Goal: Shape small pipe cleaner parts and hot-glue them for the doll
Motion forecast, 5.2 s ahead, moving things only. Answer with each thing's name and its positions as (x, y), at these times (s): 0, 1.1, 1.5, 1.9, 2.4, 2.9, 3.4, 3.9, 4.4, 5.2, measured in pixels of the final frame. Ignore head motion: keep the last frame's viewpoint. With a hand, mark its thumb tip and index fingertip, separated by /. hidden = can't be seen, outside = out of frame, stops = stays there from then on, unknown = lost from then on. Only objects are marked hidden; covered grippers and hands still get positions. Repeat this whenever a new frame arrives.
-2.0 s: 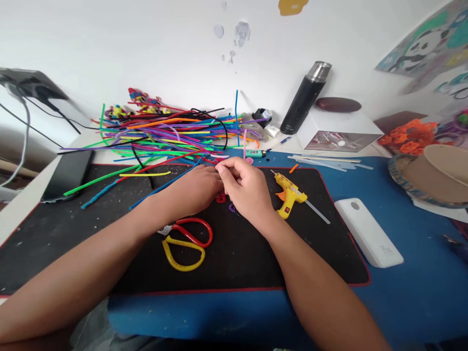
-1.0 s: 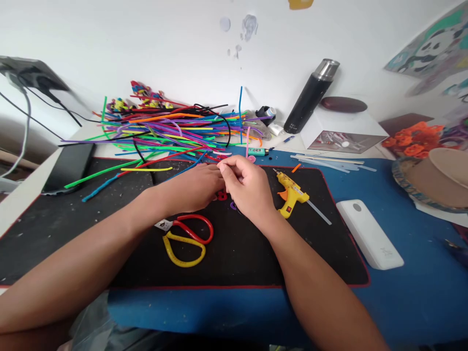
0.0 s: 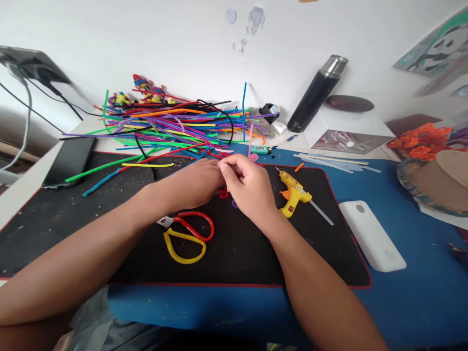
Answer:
left hand: (218, 183)/(229, 185) (215, 183)/(225, 185) (215, 178)/(221, 180) (213, 178)/(220, 180) (212, 177)/(217, 179) (210, 173)/(215, 176) (211, 165)/(215, 170) (211, 163)/(215, 167) (210, 162)/(213, 167) (214, 171)/(216, 173)
right hand: (221, 164)/(219, 170) (221, 165)/(218, 169) (225, 159)/(225, 165) (226, 160)/(225, 166) (229, 159)/(226, 166) (230, 162)/(228, 169) (228, 168)/(226, 174) (228, 168)/(227, 175) (229, 185)/(228, 188) (231, 196)/(229, 195)

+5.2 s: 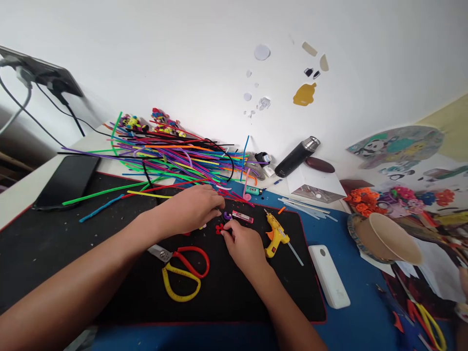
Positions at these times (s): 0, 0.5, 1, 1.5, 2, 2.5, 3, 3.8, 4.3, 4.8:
small red pipe cleaner loop: (219, 230) (219, 231) (216, 227) (221, 216) (228, 210) (236, 207) (239, 208) (239, 209) (234, 213) (235, 213)
left hand: (218, 212)/(218, 214) (220, 215)/(220, 216) (219, 207)/(217, 212) (234, 209)/(223, 211) (238, 206)/(232, 201) (243, 209)/(230, 204) (247, 211)/(232, 212) (247, 209)/(232, 211) (243, 204)/(229, 210) (237, 213)/(229, 218)
right hand: (225, 232)/(224, 230) (226, 232)/(223, 231) (220, 227)/(223, 230) (224, 214)/(227, 218) (232, 209)/(231, 215) (237, 208)/(234, 213) (242, 206)/(239, 214) (242, 207)/(239, 214) (238, 212)/(238, 221) (237, 214)/(237, 220)

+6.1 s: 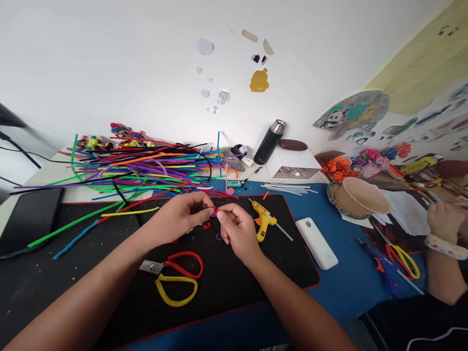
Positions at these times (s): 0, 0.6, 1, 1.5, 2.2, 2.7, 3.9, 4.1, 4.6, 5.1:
small red pipe cleaner loop: (216, 211) (217, 216) (220, 230) (224, 230) (219, 225) (208, 223) (201, 228) (202, 229) stops
small red pipe cleaner loop: (207, 226) (207, 226) (207, 226) (208, 226) (210, 226) (205, 232) (199, 234) (201, 236) stops
left hand: (216, 211)/(210, 216) (214, 211)/(210, 214) (204, 217)/(205, 222) (206, 220)/(207, 227) (213, 221)/(204, 225) (208, 229)/(201, 232) (202, 235)/(198, 239) (203, 237)/(201, 239) (204, 236)/(199, 245) (207, 236)/(201, 242)
right hand: (217, 211)/(219, 215) (220, 215)/(221, 221) (223, 230)/(225, 236) (227, 229)/(226, 235) (222, 224)/(222, 230) (211, 222)/(214, 229) (202, 229)/(206, 236) (204, 231)/(208, 238) stops

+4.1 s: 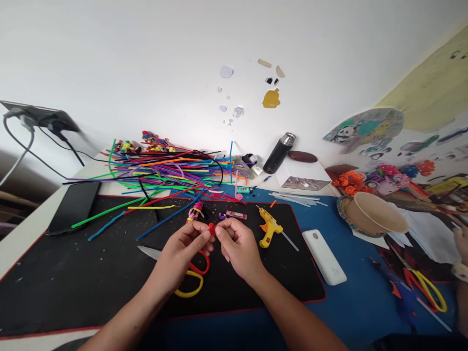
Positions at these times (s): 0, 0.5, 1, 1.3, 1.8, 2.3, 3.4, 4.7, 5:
small red pipe cleaner loop: (212, 226) (211, 229) (213, 229) (213, 231) (211, 234) (214, 233) (214, 234) (219, 245) (218, 245)
small red pipe cleaner loop: (211, 231) (210, 234) (212, 234) (212, 235) (211, 239) (213, 238) (213, 240) (217, 245) (216, 246)
left hand: (213, 231)/(210, 235) (214, 231)/(208, 240) (217, 231)/(211, 238) (216, 232)/(211, 236) (215, 232)/(208, 239) (213, 232)/(208, 239) (215, 235)/(207, 244) (219, 243)/(216, 249) (219, 244)/(216, 248)
right hand: (214, 227)/(217, 235) (212, 229)/(215, 238) (214, 230)/(216, 238) (214, 231)/(216, 238) (213, 234)/(215, 240) (215, 235)/(214, 240) (217, 235)/(217, 242) (222, 242)/(223, 249) (220, 244)/(222, 251)

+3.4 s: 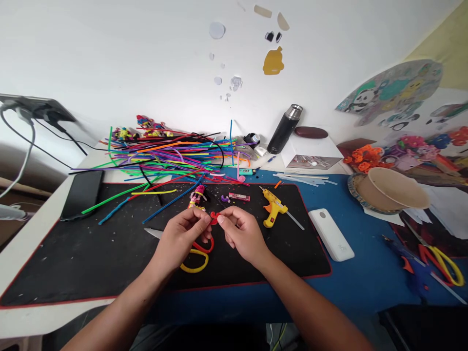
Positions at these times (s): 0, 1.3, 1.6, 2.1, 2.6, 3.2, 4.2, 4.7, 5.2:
small red pipe cleaner loop: (214, 215) (221, 226) (220, 226) (218, 232) (218, 234) (218, 234) (216, 232) hidden hidden
small red pipe cleaner loop: (214, 221) (219, 225) (218, 227) (217, 234) (217, 235) (217, 236) (215, 235) stops
left hand: (214, 216)/(208, 225) (219, 224)/(218, 230) (220, 224)/(218, 229) (220, 229)/(215, 235) (219, 231)/(214, 238) (219, 231)/(214, 238) (219, 232)/(215, 237) (217, 231)/(211, 236) (216, 227)/(213, 234)
right hand: (217, 216)/(219, 223) (223, 223)/(225, 230) (221, 224)/(224, 232) (218, 229)/(222, 235) (218, 230)/(222, 236) (217, 230)/(221, 236) (216, 230)/(219, 233) (225, 219)/(229, 233) (215, 229)/(217, 227)

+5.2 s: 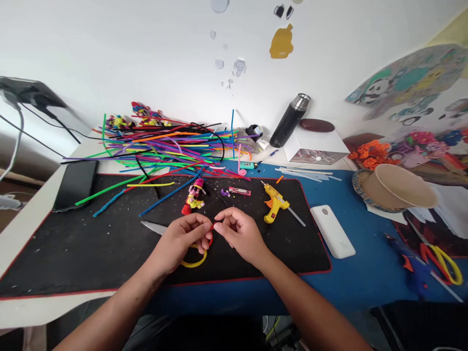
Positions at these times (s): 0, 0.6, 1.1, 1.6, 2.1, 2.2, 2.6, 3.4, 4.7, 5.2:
small red pipe cleaner loop: hidden hidden (227, 223) (228, 223) (228, 222) (228, 223) (227, 222) (231, 222) (221, 208) (218, 213)
small red pipe cleaner loop: (212, 228) (216, 205) (228, 205) (222, 203) stops
left hand: (215, 223)/(211, 230) (214, 205)/(211, 209) (224, 197)/(222, 205) (220, 196)/(216, 201) (219, 194)/(215, 195) (218, 197)/(214, 197) (219, 223)/(217, 223) (228, 224)/(224, 223) (226, 210)/(220, 214) (219, 212)/(214, 217)
right hand: (213, 224)/(216, 222) (223, 217)/(227, 223) (229, 222)/(226, 220) (229, 223)/(228, 222) (232, 221)/(229, 219) (232, 222)/(230, 220) (231, 224)/(230, 221) (237, 223)/(234, 223) (222, 214)/(223, 217) (221, 218)/(223, 223)

